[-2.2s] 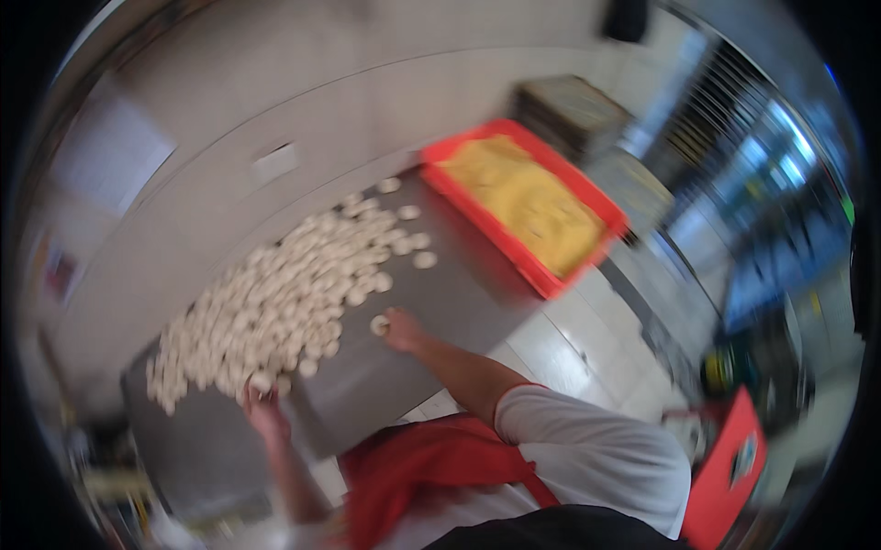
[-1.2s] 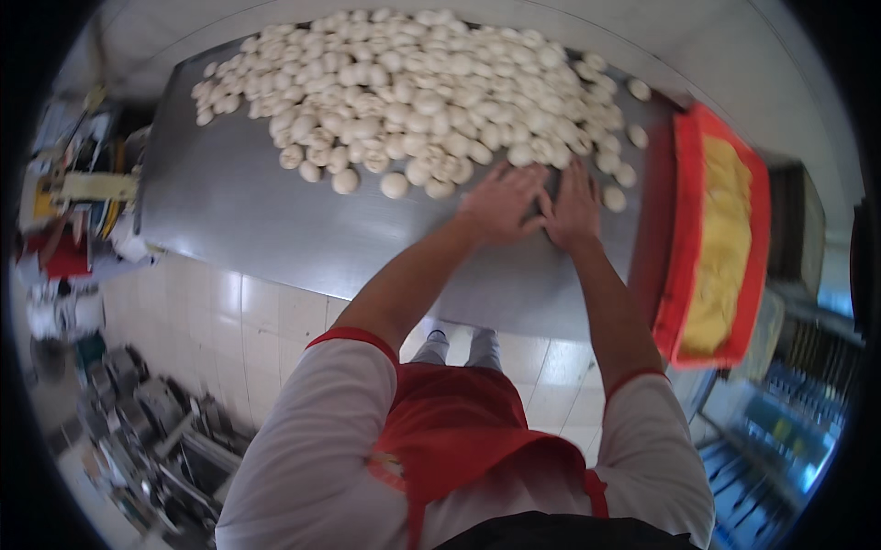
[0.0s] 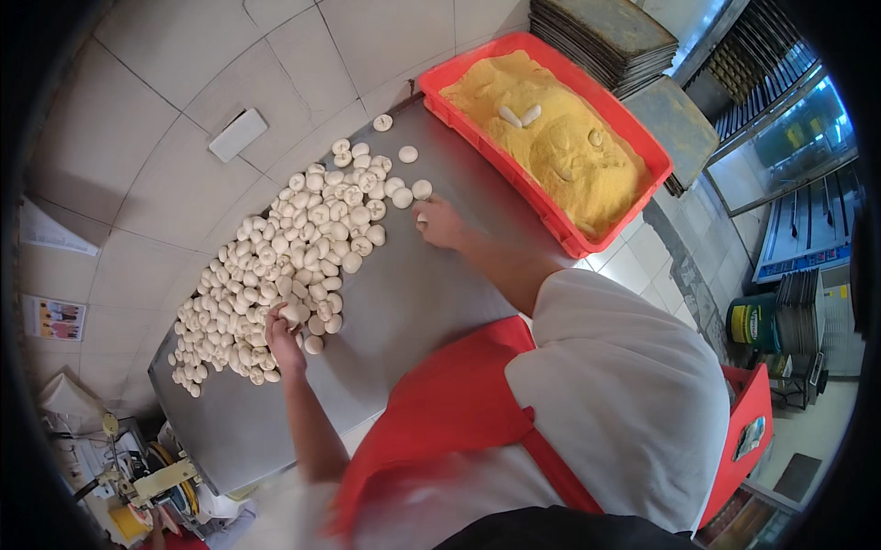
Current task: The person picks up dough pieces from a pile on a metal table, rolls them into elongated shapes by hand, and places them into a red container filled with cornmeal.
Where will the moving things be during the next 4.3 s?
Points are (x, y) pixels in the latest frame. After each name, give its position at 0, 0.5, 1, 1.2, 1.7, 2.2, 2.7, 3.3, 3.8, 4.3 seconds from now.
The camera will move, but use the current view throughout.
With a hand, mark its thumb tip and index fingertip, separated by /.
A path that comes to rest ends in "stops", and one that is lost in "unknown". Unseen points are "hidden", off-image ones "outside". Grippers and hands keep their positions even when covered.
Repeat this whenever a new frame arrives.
white dough piece: (290, 313) (353, 317) (412, 318) (420, 341) (523, 82) (523, 82) (523, 82) (523, 82) (523, 82) hidden
white dough piece: (421, 220) (444, 244) (468, 271) (482, 297) (506, 172) (523, 56) stops
white dough piece: hidden hidden hidden hidden (334, 300) (361, 352) (382, 302) (424, 338) hidden hidden
white dough piece: hidden hidden hidden hidden hidden (488, 255) (483, 270) (477, 286) hidden hidden
white dough piece: hidden hidden hidden hidden hidden hidden hidden hidden (331, 302) (378, 371)
left hand: (282, 316)/(285, 306) (430, 335)/(411, 304) (446, 328)/(422, 295) (431, 354)/(422, 331) (350, 311)/(337, 295) (354, 359)/(352, 346) (436, 279)/(413, 247) (430, 348)/(418, 324) (336, 311)/(323, 296) (380, 372)/(379, 363)
right hand: (416, 229)/(415, 210) (470, 297)/(480, 253) (457, 287)/(468, 250) (479, 315)/(481, 293) (483, 135)/(464, 136) (488, 259)/(485, 242) (434, 228)/(448, 186) (480, 298)/(481, 278) (415, 181)/(422, 175) (480, 276)/(476, 266)

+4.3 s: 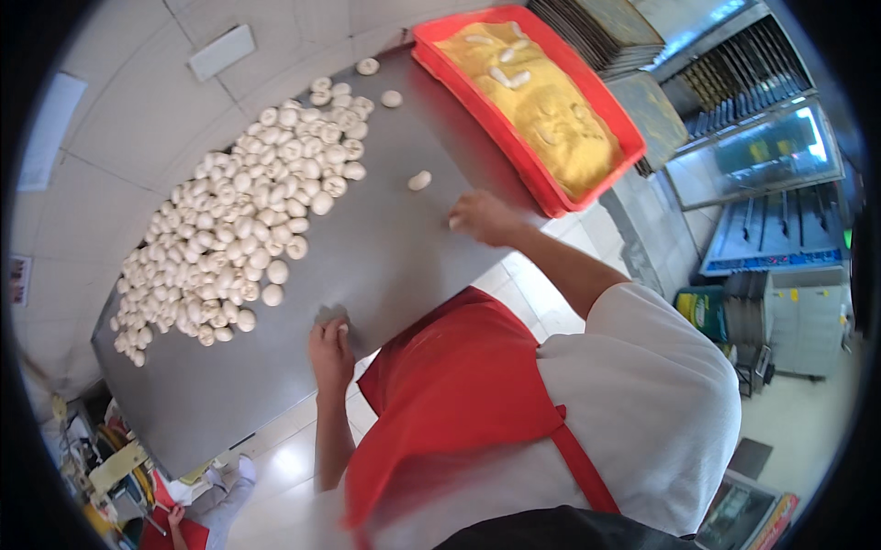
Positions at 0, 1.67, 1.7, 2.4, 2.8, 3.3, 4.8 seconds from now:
white dough piece: (340, 329) (442, 211) (459, 169) hidden hidden hidden hidden
white dough piece: (454, 221) (455, 199) (474, 165) hidden hidden hidden hidden
white dough piece: (420, 180) (420, 180) (420, 180) (468, 249) (459, 243) (447, 236) hidden
white dough piece: hidden hidden hidden (345, 329) (351, 322) (357, 314) hidden
left hand: (342, 330)/(341, 320) (396, 233)/(376, 216) (381, 224)/(360, 208) (350, 338)/(346, 324) (386, 248)/(357, 217) (391, 327)/(371, 299) (335, 261)/(326, 252)
right hand: (454, 229)/(450, 219) (489, 180)/(454, 182) (509, 156)/(470, 154) (483, 248)/(469, 225) (412, 190)/(420, 149) (462, 247)/(452, 217) (400, 215)/(403, 211)

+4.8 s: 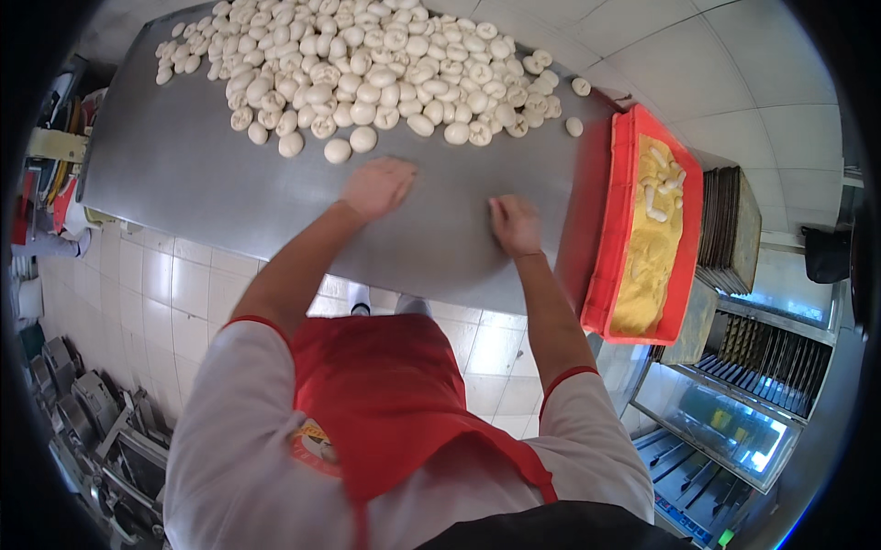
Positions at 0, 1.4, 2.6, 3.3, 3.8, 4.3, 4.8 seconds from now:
white dough piece: (401, 176) (595, 198) hidden hidden hidden hidden hidden
white dough piece: (500, 209) (611, 186) hidden hidden hidden hidden hidden
white dough piece: hidden hidden hidden (449, 234) (651, 198) stops
white dough piece: hidden hidden hidden (490, 254) (657, 213) stops
white dough piece: hidden hidden hidden hidden (340, 133) (335, 211) (358, 229)
white dough piece: (574, 126) (574, 126) (574, 126) (574, 126) (574, 126) (522, 237) (512, 261)
left hand: (411, 183)/(412, 169) (438, 152)/(428, 131) (461, 217)/(477, 170) (453, 254)/(456, 228) (337, 159)/(338, 135) (330, 221)/(330, 200) (449, 195)/(468, 154)
right hand: (490, 207)/(495, 206) (633, 214)/(608, 182) (511, 183)/(545, 164) (493, 254)/(482, 252) (576, 148)/(592, 141) (515, 243)/(516, 227) (520, 170)/(561, 160)

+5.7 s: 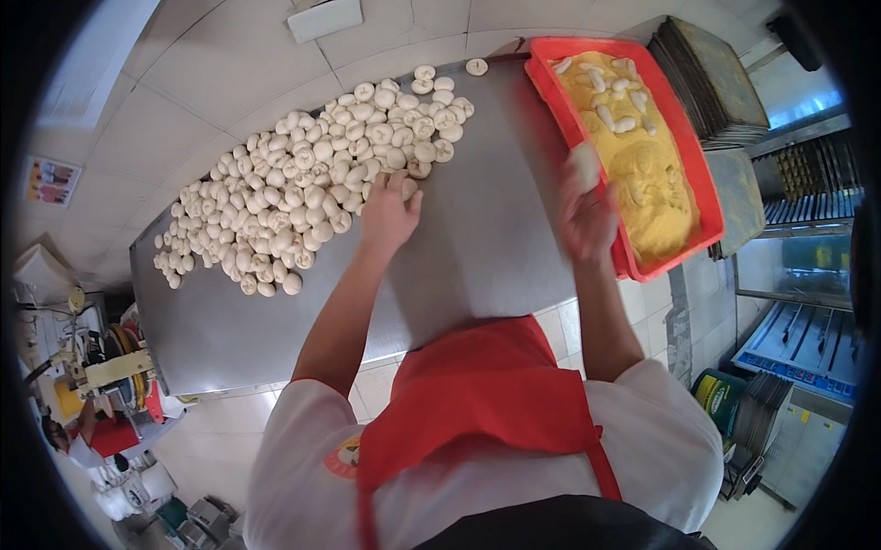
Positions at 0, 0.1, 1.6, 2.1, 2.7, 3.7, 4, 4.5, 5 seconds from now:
white dough piece: (580, 168) (606, 116) hidden hidden hidden hidden hidden hidden hidden
white dough piece: (588, 165) (630, 120) hidden hidden hidden hidden hidden hidden hidden
white dough piece: (407, 187) (408, 187) hidden (438, 280) hidden hidden hidden hidden hidden
white dough piece: hidden hidden hidden (497, 269) (649, 93) hidden hidden hidden hidden
white dough piece: hidden hidden hidden hidden (433, 137) hidden hidden (416, 311) hidden
white dough piece: hidden hidden hidden hidden (451, 114) hidden hidden (508, 272) hidden
left hand: (423, 191)/(415, 173) (413, 196)/(408, 180) (412, 232)/(398, 199) (448, 294)/(444, 271) (434, 141)/(433, 126) (410, 319)/(398, 297) (441, 220)/(425, 194) (429, 330)/(423, 305) (394, 193)/(373, 165)
right hand: (610, 180)/(579, 161) (577, 140)/(550, 131) (469, 182)/(485, 155) (487, 276)/(495, 260) (451, 119)/(452, 109) (521, 282)/(524, 267) (449, 175)/(462, 155) (514, 273)/(511, 246) (623, 116)/(602, 100)

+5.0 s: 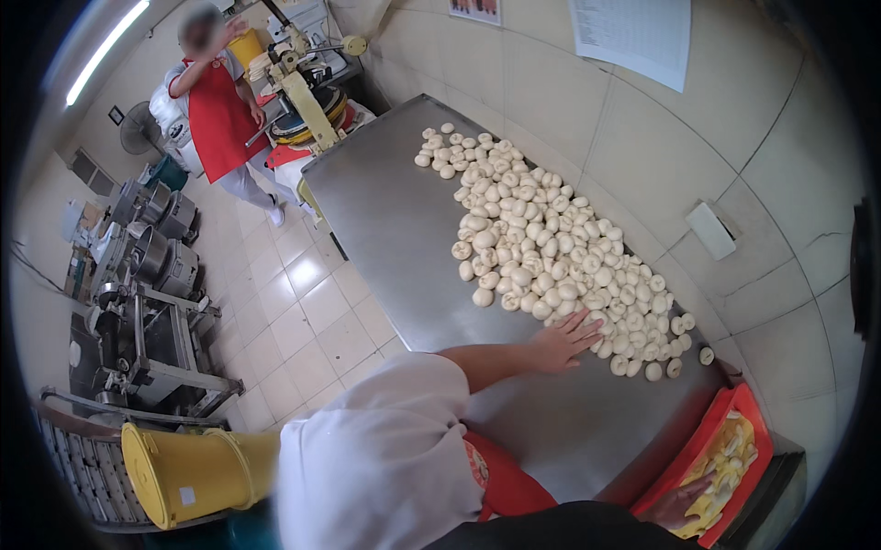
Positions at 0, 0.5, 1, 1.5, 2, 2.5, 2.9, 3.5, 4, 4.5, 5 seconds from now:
white dough piece: hidden (562, 335) (480, 386) (485, 409) (489, 432) (547, 495) hidden hidden hidden hidden hidden
white dough piece: hidden (663, 370) (599, 498) (581, 491) (563, 484) (562, 497) hidden hidden hidden hidden hidden
white dough piece: hidden hidden hidden hidden hidden hidden (600, 372) (532, 394) (510, 408) (486, 422) (595, 484)
white dough piece: hidden hidden hidden hidden hidden hidden (629, 397) (613, 439) (584, 457) (551, 474) (605, 488)
left hand: (583, 363)/(600, 336) (566, 345)/(559, 332) (478, 395)/(485, 386) (513, 428)/(544, 412) (475, 456)/(507, 432) (561, 468)/(583, 444) (591, 386)/(597, 375) (523, 402)/(530, 391) (533, 429)/(561, 401) (466, 462)/(500, 427) (578, 400)/(579, 377)
right hand: (706, 494)/(713, 473) (657, 362)/(664, 373) (594, 495)/(614, 501) (548, 470)/(593, 466) (533, 478)/(571, 477) (572, 509)/(565, 486) (628, 394)/(636, 389) (615, 440)/(619, 441) (546, 449)/(590, 441) (520, 474)/(554, 467) (617, 513)/(611, 483)

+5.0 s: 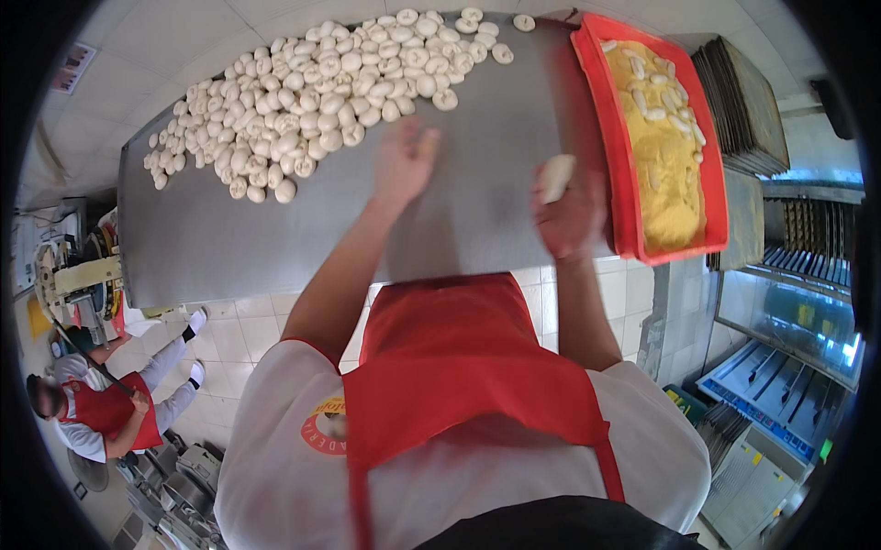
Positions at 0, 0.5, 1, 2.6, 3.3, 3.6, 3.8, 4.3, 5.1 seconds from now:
white dough piece: (552, 180) (658, 124) (658, 124) (658, 124) hidden hidden hidden hidden hidden
white dough piece: (563, 173) (659, 114) (659, 114) (659, 114) hidden hidden hidden hidden hidden
white dough piece: hidden (369, 144) hidden (642, 163) hidden hidden hidden hidden hidden
white dough piece: hidden (441, 95) hidden (652, 176) hidden hidden hidden hidden hidden
left hand: (435, 135)/(415, 121) (378, 139)/(364, 135) (409, 197)/(407, 184) (513, 72)/(526, 56) (499, 134)/(498, 125) (401, 248)/(395, 234) (422, 191)/(419, 174) (417, 195)/(416, 179) (422, 177)/(405, 143)
right hand: (598, 178)/(557, 160) (433, 99)/(444, 98) (455, 194)/(464, 185) (633, 184)/(612, 151) (546, 82)/(560, 69) (487, 225)/(484, 212) (458, 166)/(461, 158) (474, 174)/(474, 164) (470, 134)/(487, 104)

